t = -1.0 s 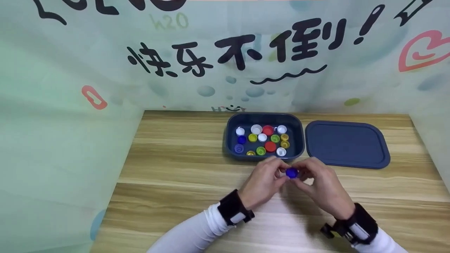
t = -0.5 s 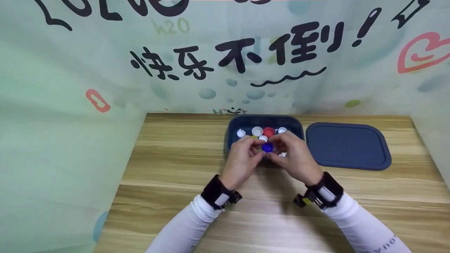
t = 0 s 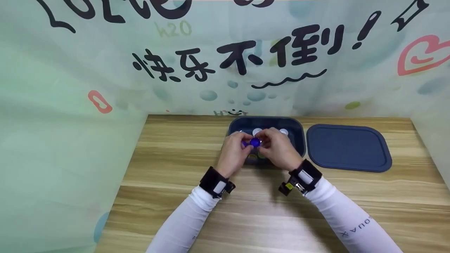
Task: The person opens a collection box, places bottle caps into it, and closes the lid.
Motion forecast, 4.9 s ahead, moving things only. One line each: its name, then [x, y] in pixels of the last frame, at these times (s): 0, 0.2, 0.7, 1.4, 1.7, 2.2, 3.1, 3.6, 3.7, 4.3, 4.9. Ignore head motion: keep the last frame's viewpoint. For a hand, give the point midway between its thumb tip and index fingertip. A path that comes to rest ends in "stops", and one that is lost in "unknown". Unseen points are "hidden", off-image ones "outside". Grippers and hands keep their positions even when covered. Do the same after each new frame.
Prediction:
dark blue bottle cap: [255, 142] [252, 150] stops
blue-gray plastic box lid: [349, 148] [349, 148] [349, 148] [349, 148] [349, 148] [349, 149] [344, 189] [310, 202] [304, 202] [279, 200] [276, 198]
left hand: [252, 137] [248, 135] [248, 135] [225, 147] [220, 151] [218, 156] [221, 166] [228, 176] [230, 179] [241, 185] [234, 180]
right hand: [256, 138] [259, 137] [282, 134] [359, 143] [378, 143] [389, 152] [387, 192] [350, 201] [343, 201] [316, 197] [313, 195]

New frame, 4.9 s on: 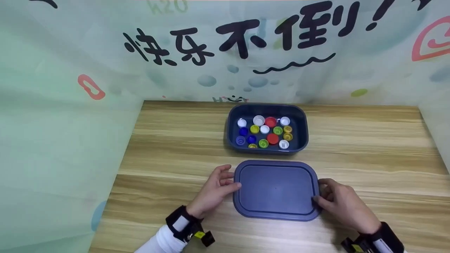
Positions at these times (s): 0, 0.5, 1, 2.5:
blue-gray plastic box lid: [276, 190] [276, 190] [277, 190] [270, 122]
left hand: [234, 170] [232, 168] [237, 170] [226, 120]
right hand: [314, 185] [315, 185] [315, 185] [311, 120]

